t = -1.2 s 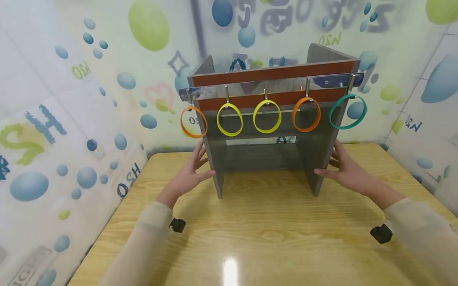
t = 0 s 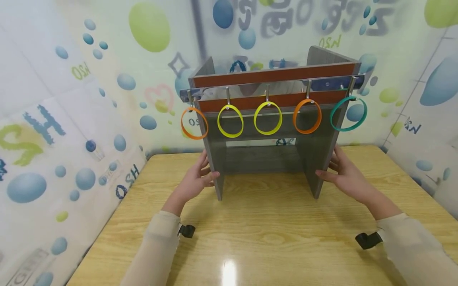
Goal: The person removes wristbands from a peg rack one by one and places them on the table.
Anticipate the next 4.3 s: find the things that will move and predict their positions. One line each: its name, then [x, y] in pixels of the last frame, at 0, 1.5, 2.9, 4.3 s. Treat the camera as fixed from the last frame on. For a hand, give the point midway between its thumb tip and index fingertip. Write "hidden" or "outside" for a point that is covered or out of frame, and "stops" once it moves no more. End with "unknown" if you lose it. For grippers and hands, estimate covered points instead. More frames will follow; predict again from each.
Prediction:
teal wristband: [348, 114] [349, 113] [320, 140] [233, 212]
right hand: [317, 152] [347, 129] [327, 142] [239, 204]

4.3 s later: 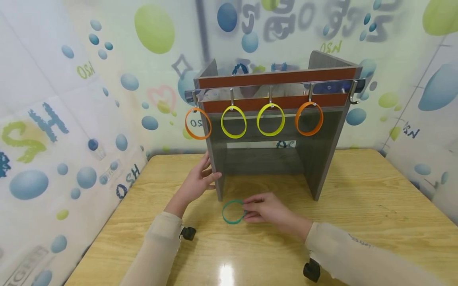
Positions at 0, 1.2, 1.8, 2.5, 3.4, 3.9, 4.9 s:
teal wristband: [234, 212] [225, 217] stops
orange wristband: [309, 118] [309, 118] [309, 118] [309, 119] [309, 115] [311, 113] [283, 142]
right hand: [240, 205] [231, 213] [272, 153] [306, 128] [312, 121] [314, 119] [288, 147]

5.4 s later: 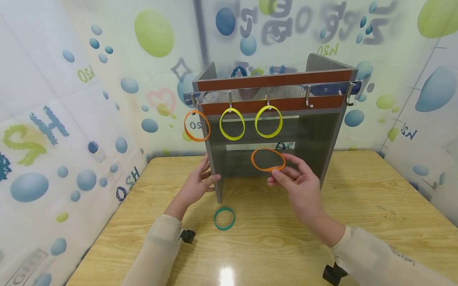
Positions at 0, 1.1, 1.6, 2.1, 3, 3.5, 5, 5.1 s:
orange wristband: [268, 160] [254, 199] [252, 210] [250, 216] [246, 217] stops
right hand: [272, 164] [257, 199] [255, 210] [253, 216] [250, 218] [248, 218] [249, 173] [255, 158]

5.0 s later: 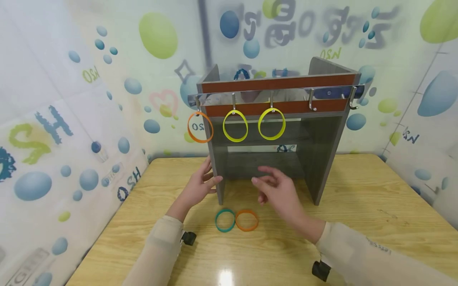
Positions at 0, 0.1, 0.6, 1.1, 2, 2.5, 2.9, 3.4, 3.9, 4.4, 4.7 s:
yellow wristband: [272, 124] [272, 124] [272, 124] [271, 124] [276, 118] [277, 134] [282, 162] [282, 189] [276, 204] [271, 215] [270, 219]
right hand: [251, 175] [258, 159] [275, 133] [271, 135] [277, 127] [275, 145] [280, 173] [283, 201] [281, 213] [276, 222] [274, 224]

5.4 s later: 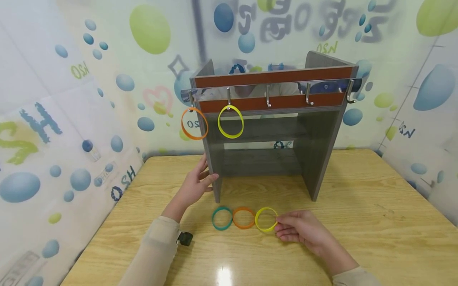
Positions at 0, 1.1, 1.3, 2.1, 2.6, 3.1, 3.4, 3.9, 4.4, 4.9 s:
yellow wristband: [230, 122] [230, 122] [230, 122] [230, 122] [230, 122] [230, 122] [231, 122] [231, 123] [224, 122] [234, 135]
right hand: [271, 222] [271, 221] [272, 221] [270, 202] [258, 164] [238, 137] [234, 136] [233, 133] [230, 130] [241, 142]

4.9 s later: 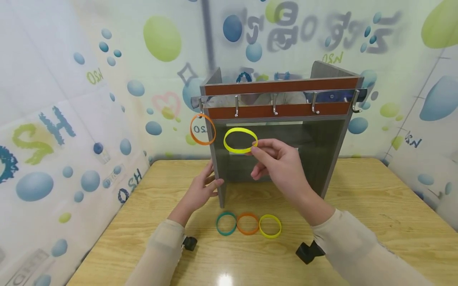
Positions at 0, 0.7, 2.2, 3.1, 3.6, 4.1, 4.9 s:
yellow wristband: [240, 141] [257, 163] [288, 201] [295, 226] [295, 228] stops
right hand: [247, 148] [264, 169] [295, 205] [304, 226] [304, 229] [303, 229] [300, 227]

